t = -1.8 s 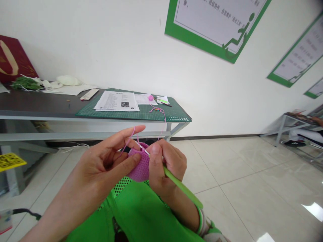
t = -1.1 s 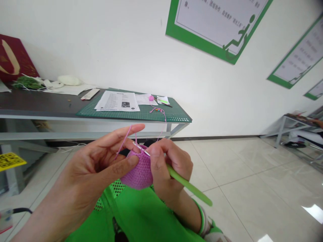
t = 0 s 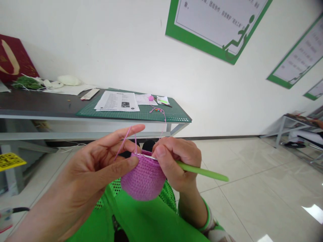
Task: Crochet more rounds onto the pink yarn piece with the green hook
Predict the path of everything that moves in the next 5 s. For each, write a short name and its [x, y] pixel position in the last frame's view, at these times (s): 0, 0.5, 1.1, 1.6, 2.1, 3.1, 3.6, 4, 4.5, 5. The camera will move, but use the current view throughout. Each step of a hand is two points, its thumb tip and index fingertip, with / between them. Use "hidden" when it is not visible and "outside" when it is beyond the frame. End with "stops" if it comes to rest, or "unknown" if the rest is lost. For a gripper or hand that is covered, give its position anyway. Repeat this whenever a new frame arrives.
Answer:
pink crocheted piece: [143, 177] [140, 172] [138, 180] [134, 192] [135, 196] [136, 205] [131, 186] [128, 175] [132, 191] [136, 196]
green crochet hook: [182, 166] [176, 181] [175, 164] [176, 172] [186, 188] [209, 224] [175, 202] [158, 188] [187, 202] [200, 204]
left hand: [139, 159]/[137, 126] [139, 155]/[123, 118] [137, 158]/[132, 125] [137, 171]/[129, 126] unknown
right hand: [155, 149]/[162, 169] [154, 148]/[150, 161] [146, 158]/[154, 159] [144, 161]/[147, 168] [154, 159]/[140, 177] [157, 197]/[167, 211] [132, 160]/[142, 177] [138, 175]/[136, 166] [158, 179]/[147, 181] [163, 188]/[152, 190]

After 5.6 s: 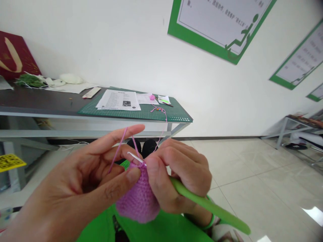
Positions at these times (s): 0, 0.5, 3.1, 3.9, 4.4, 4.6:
pink crocheted piece: [138, 195] [136, 178] [138, 205] [136, 205] [136, 203] [136, 201]
green crochet hook: [187, 192] [174, 196] hidden [185, 182] [177, 178] [176, 176]
left hand: [138, 169]/[135, 129] [143, 160]/[128, 124] [142, 181]/[142, 137] [138, 173]/[134, 130] [140, 168]/[133, 128] [141, 167]/[134, 128]
right hand: [153, 156]/[158, 183] [156, 154]/[152, 174] unknown

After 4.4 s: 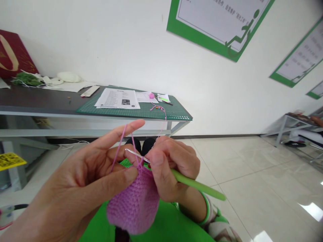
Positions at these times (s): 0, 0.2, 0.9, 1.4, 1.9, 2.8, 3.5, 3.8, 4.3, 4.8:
pink crocheted piece: [134, 200] [135, 199] [134, 197] [134, 196] [134, 196] [134, 194] [133, 193] stops
green crochet hook: [176, 175] [175, 173] [172, 172] [171, 171] [170, 170] [169, 169] [168, 168] [168, 168] [167, 167] [166, 166]
right hand: [155, 150]/[155, 173] [155, 151]/[157, 173] [151, 152]/[157, 171] [149, 153]/[156, 171] [150, 152]/[155, 171] [149, 151]/[153, 171] [149, 150]/[154, 172] [150, 150]/[156, 170] [148, 149]/[155, 171] [148, 147]/[156, 169]

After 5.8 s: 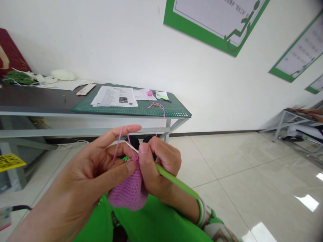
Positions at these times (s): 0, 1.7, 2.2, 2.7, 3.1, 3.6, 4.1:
pink crocheted piece: [130, 187] [132, 190] [129, 187] [127, 184] [125, 182] [127, 189] [132, 204]
green crochet hook: [161, 170] [204, 191] [180, 200] [155, 178] [173, 193] [194, 195] [192, 187]
left hand: [136, 163]/[132, 127] [130, 166]/[124, 123] unknown
right hand: [141, 147]/[153, 168] [147, 173]/[151, 193] [130, 160]/[143, 171] [141, 161]/[137, 160] [139, 185]/[135, 167] [155, 181]/[148, 187] [160, 176]/[152, 179]

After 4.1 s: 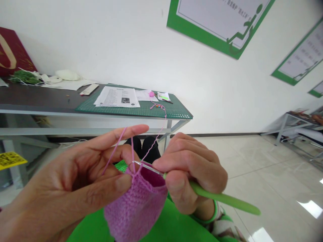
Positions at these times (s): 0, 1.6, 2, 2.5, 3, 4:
pink crocheted piece: [136, 204] [132, 210] [133, 206] [128, 165] [130, 182] [132, 204]
green crochet hook: [197, 188] hidden hidden [181, 211] [169, 205] hidden
left hand: [137, 179]/[133, 128] [140, 187]/[125, 116] [130, 210]/[110, 113] [133, 161]/[91, 102] [126, 164]/[112, 118] [128, 183]/[116, 120]

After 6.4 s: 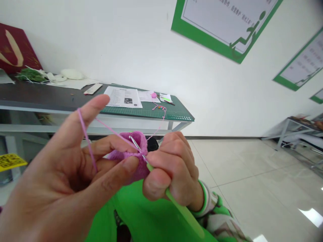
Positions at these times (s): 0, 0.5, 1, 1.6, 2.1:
pink crocheted piece: hidden [132, 194] [136, 212] [141, 212] [140, 216]
green crochet hook: [169, 194] [191, 209] hidden hidden [201, 203]

